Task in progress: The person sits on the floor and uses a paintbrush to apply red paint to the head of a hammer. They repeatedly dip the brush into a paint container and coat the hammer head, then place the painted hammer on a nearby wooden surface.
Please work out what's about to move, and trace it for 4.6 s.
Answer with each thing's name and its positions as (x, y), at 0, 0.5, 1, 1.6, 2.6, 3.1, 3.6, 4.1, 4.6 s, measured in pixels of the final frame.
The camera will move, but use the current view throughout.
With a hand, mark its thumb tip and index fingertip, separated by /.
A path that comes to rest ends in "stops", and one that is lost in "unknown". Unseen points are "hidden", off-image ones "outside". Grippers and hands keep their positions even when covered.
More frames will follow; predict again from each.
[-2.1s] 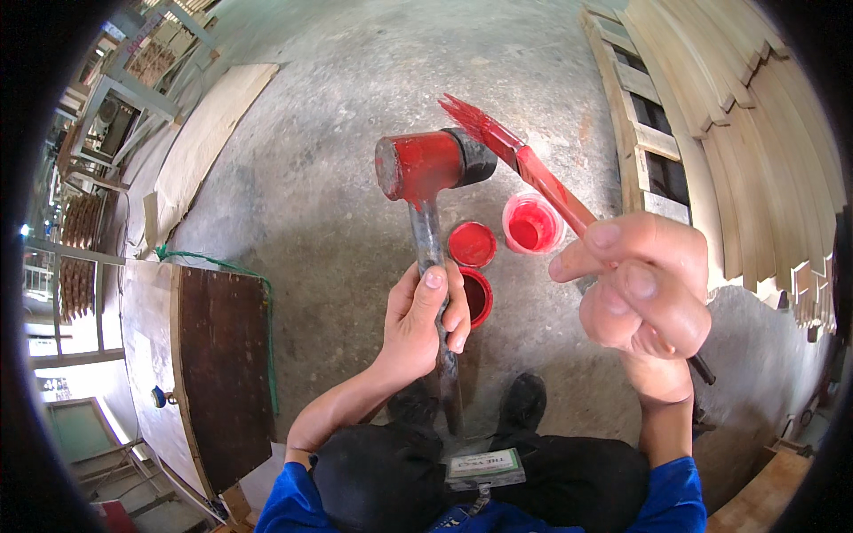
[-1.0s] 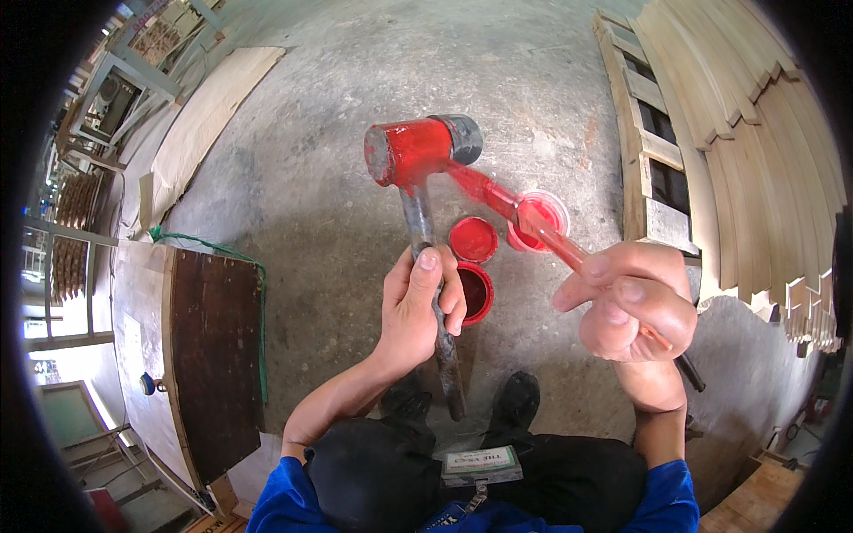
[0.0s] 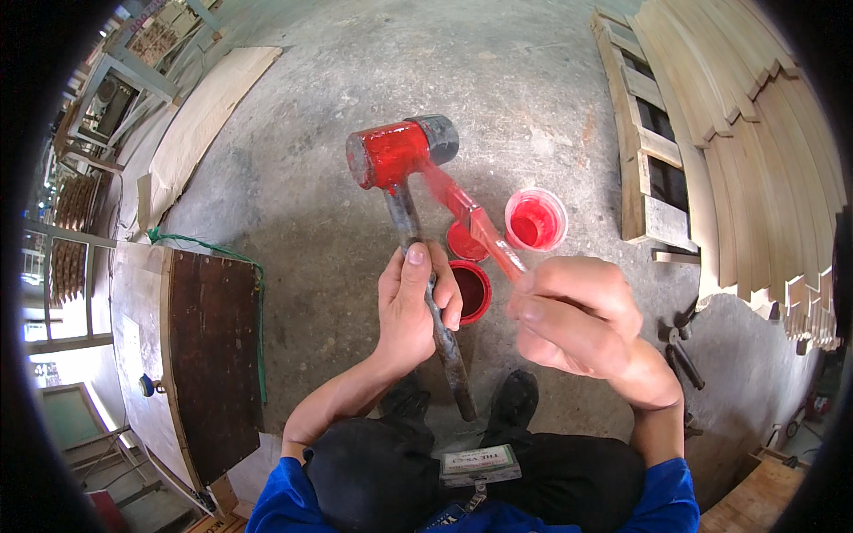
rubber-capped mallet with grey metal handle: (403, 207) (400, 209) (416, 213) (450, 242) (459, 263) (464, 261) (470, 261) (461, 258) (460, 259)
paintbrush with orange handle: (485, 232) (487, 231) (620, 202) (631, 208) (581, 252) (570, 250) (552, 280) (532, 286) (534, 256)
left hand: (411, 247)/(441, 273) (406, 244)/(439, 274) (415, 252)/(404, 246) (439, 279)/(445, 275) (446, 289)/(437, 263) (450, 292)/(448, 281) (456, 294)/(458, 293) (450, 294)/(454, 287) (449, 293)/(453, 287)
right hand: (514, 306)/(521, 305) (517, 308)/(523, 308) (694, 260)/(689, 228) (714, 247)/(704, 219) (656, 248)/(645, 235) (644, 249)/(637, 233) (576, 326)/(579, 315) (562, 325)/(570, 316) (562, 330)/(566, 317)

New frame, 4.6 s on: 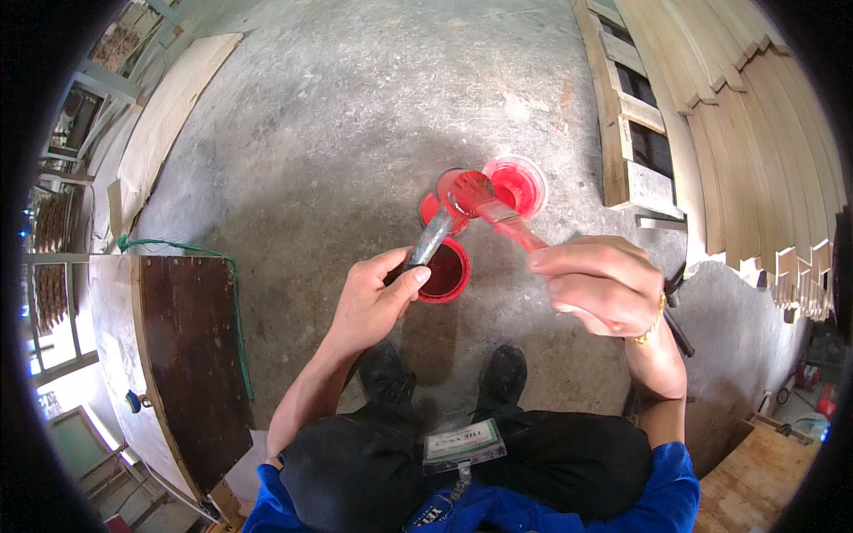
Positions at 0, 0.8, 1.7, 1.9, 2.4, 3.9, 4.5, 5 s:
rubber-capped mallet with grey metal handle: (433, 235) (430, 235) (434, 243) (431, 244) (429, 247) (342, 239) (296, 197) (139, 216)
paintbrush with orange handle: (514, 229) (535, 240) (549, 236) (562, 262) (528, 283) (641, 162) (595, 166) (585, 160)
left hand: (424, 273)/(428, 265) (419, 270)/(426, 272) (417, 280)/(428, 271) (415, 282)/(428, 274) (411, 264)/(431, 283) (357, 274)/(384, 290) (329, 183)/(329, 211) (155, 227)/(142, 229)
right hand: (551, 311)/(554, 297) (568, 299)/(578, 291) (589, 305)/(601, 302) (608, 335)/(618, 326) (597, 369)/(605, 353) (710, 203)/(703, 180) (669, 180)/(651, 169) (654, 163)/(634, 154)

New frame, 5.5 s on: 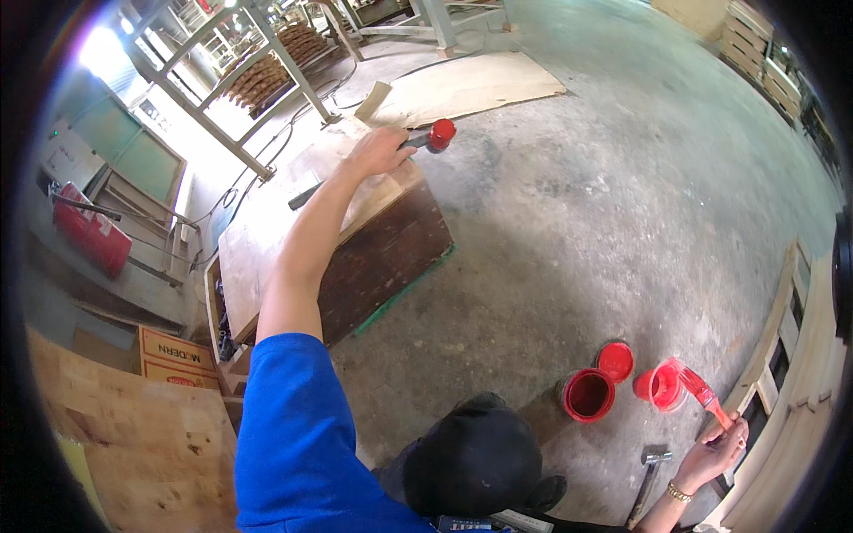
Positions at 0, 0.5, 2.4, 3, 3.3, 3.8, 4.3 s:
rubber-capped mallet with grey metal handle: (414, 141) (398, 150) (395, 159) stops
paintbrush with orange handle: (710, 402) (707, 406) (699, 414) (706, 451) outside outside outside
left hand: (416, 150)/(403, 145) (396, 158)/(384, 156) (393, 172)/(379, 164) (500, 228)/(502, 217) (628, 453)/(633, 452) (659, 528)/(669, 527) outside
right hand: (746, 427)/(739, 416) (738, 430)/(730, 419) (729, 439)/(724, 428) (726, 484)/(724, 473) outside outside outside

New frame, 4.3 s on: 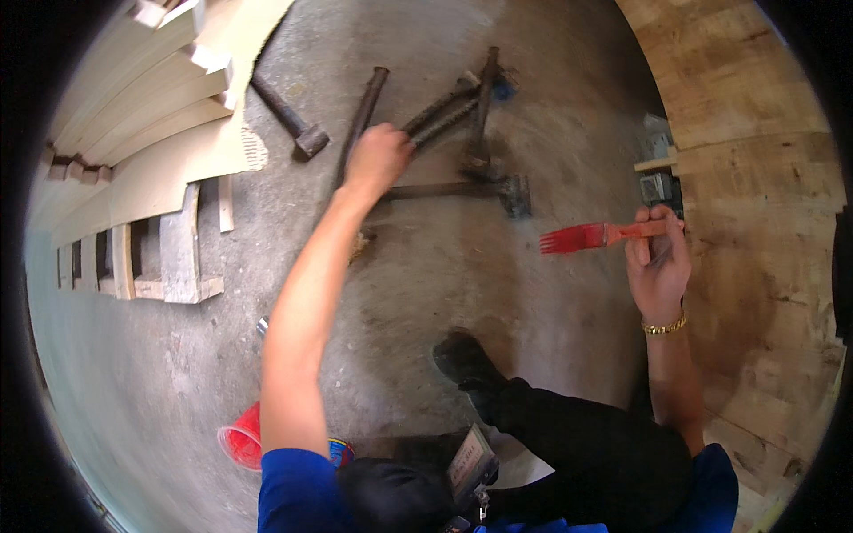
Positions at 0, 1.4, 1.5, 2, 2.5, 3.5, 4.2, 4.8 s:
paintbrush with orange handle: (610, 233) outside outside outside outside outside outside outside
rubber-capped mallet with dark brown handle: (413, 127) outside outside outside outside outside outside outside
left hand: (408, 147)/(402, 143) outside outside outside outside outside outside outside

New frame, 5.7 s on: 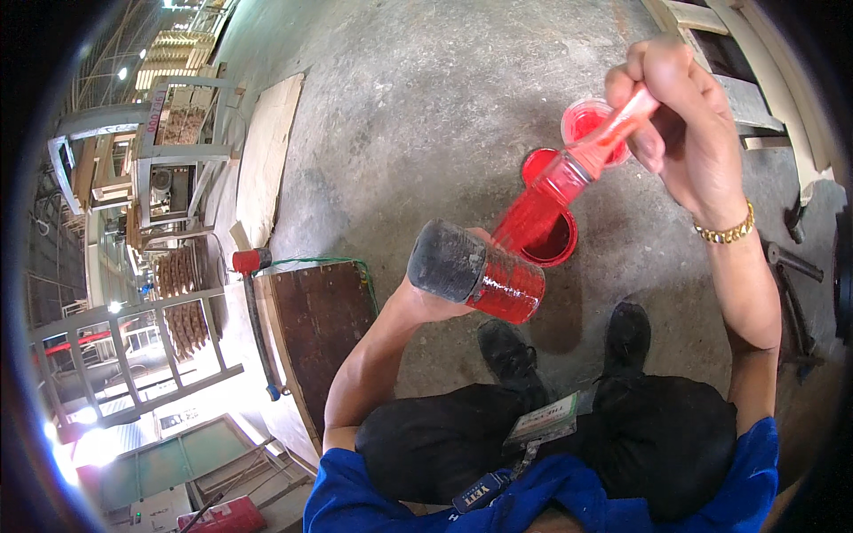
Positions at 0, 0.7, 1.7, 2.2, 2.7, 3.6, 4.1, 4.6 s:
paintbrush with orange handle: (584, 160) (595, 204) (598, 195) (581, 211) (589, 184) (606, 125) (629, 197) (607, 173)
rubber-capped mallet with dark brown handle: (469, 277) (486, 248) (489, 247) (490, 244) (491, 243) (483, 243) (460, 217) (493, 227)
left hand: (493, 297)/(497, 248) (516, 257)/(511, 238) (519, 254)/(515, 232) (519, 251)/(513, 230) (519, 249)/(516, 227) (499, 246)/(492, 225) (455, 231)/(437, 215) (498, 246)/(484, 230)
right hand: (661, 52)/(641, 82) (693, 134)/(663, 133) (691, 107)/(664, 117) (667, 152)/(650, 152) (667, 119)/(653, 121) (683, 74)/(659, 82) (726, 191)/(702, 166) (701, 150)/(677, 139)

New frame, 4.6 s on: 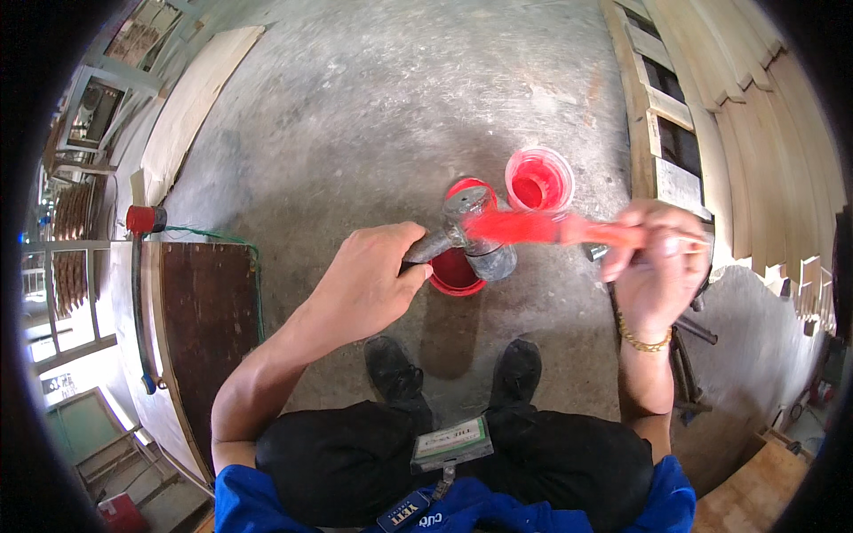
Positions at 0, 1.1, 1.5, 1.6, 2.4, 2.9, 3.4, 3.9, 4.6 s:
paintbrush with orange handle: (570, 229) (509, 218) (492, 249) (530, 206) (525, 256) (535, 224) (505, 221) (500, 204) (522, 194)
rubber-capped mallet with dark brown handle: (425, 248) (427, 228) (421, 231) (419, 227) (408, 226) (400, 226) (400, 224) (416, 210) (433, 220)
left hand: (427, 269)/(415, 249) (435, 249)/(436, 241) (433, 252)/(435, 234) (430, 251)/(431, 231) (418, 242)/(416, 212) (412, 244)/(412, 215) (416, 241)/(414, 212) (435, 237)/(433, 226) (448, 238)/(447, 240)
right hand: (664, 235)/(646, 220) (523, 293)/(532, 284) (512, 315)/(523, 306) (546, 278)/(562, 263) (555, 334)/(579, 325) (558, 318)/(586, 311) (538, 309)/(558, 300) (528, 288)/(543, 281) (576, 214)/(570, 202)

